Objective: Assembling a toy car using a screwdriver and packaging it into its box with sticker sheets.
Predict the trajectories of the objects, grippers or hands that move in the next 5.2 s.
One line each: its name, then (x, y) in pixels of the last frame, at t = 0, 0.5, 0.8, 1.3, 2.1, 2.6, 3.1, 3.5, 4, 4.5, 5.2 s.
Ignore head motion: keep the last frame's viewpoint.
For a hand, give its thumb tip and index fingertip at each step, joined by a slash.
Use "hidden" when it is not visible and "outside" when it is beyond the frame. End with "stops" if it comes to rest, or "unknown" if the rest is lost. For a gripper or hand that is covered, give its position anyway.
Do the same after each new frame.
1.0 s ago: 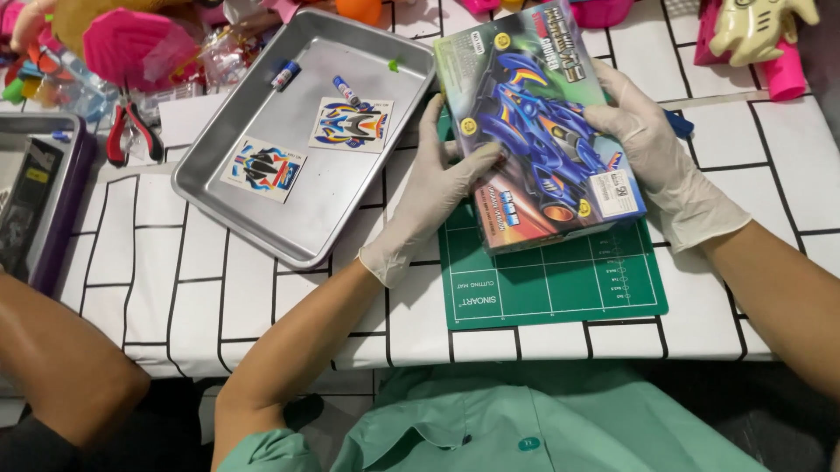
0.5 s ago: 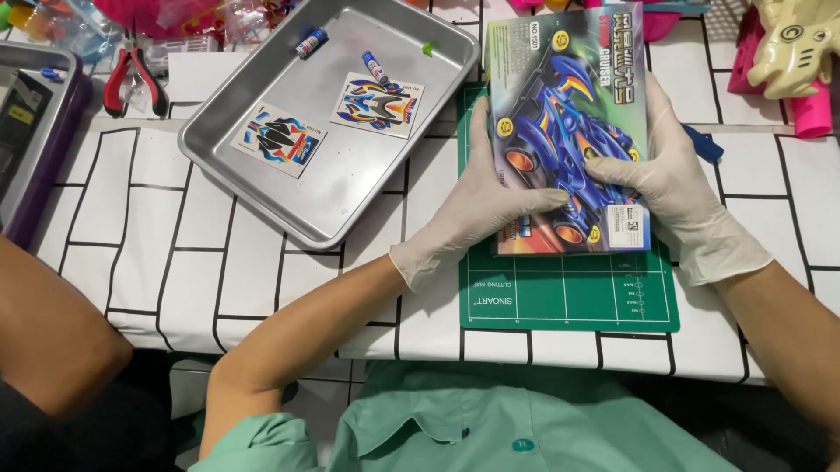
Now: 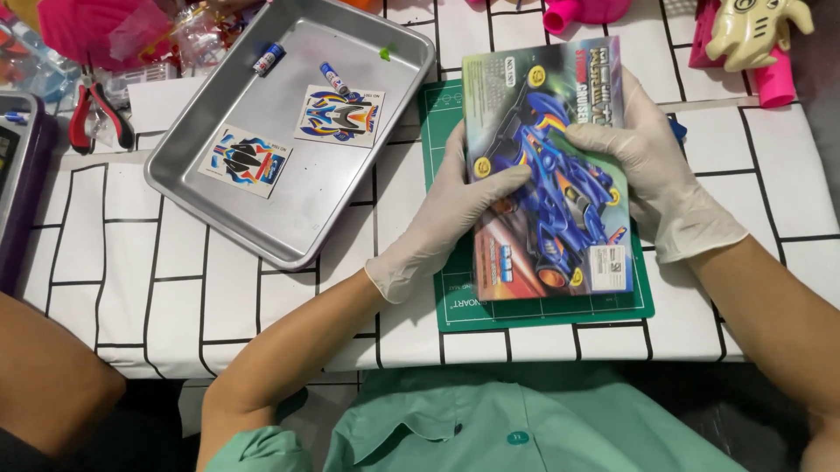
toy car box with blue race car picture: (547, 168) (542, 128) (552, 116) (524, 109) (543, 112) (550, 124) (553, 124) (546, 125) (537, 115) (572, 143) hidden
left hand: (525, 174)/(482, 116) (513, 158)/(451, 94) (511, 159)/(457, 96) (478, 135)/(441, 94) (509, 129)/(461, 93) (510, 144)/(467, 95) (512, 142)/(470, 92) (503, 150)/(463, 93) (493, 136)/(457, 83) (496, 172)/(457, 91) unknown
right hand: (568, 129)/(577, 73) (575, 116)/(581, 52) (596, 82)/(590, 46) (647, 86)/(628, 85) (647, 212)/(638, 188) (640, 217)/(640, 192) (643, 218)/(645, 191) (639, 219)/(641, 193) (640, 204)/(634, 186) (577, 351)/(629, 331) unknown

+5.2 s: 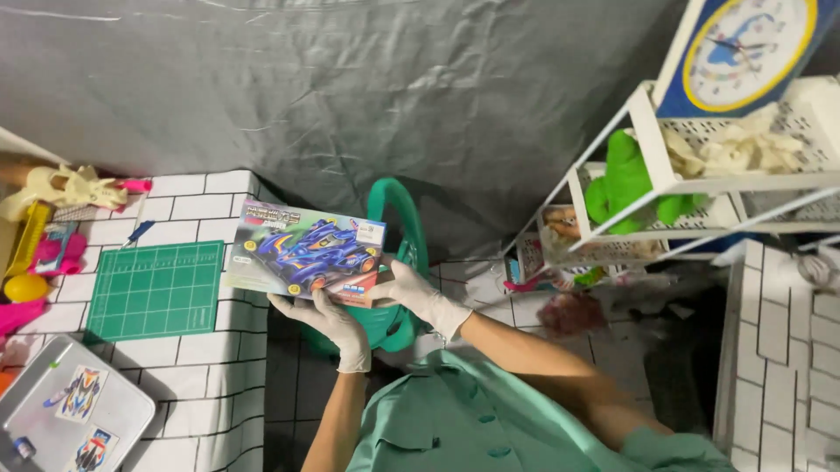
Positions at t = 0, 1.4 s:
toy car box with blue race car picture: (306, 253) (638, 252)
left hand: (311, 290)/(270, 293) (575, 241)/(565, 224)
right hand: (364, 295)/(362, 263) (671, 321)/(676, 302)

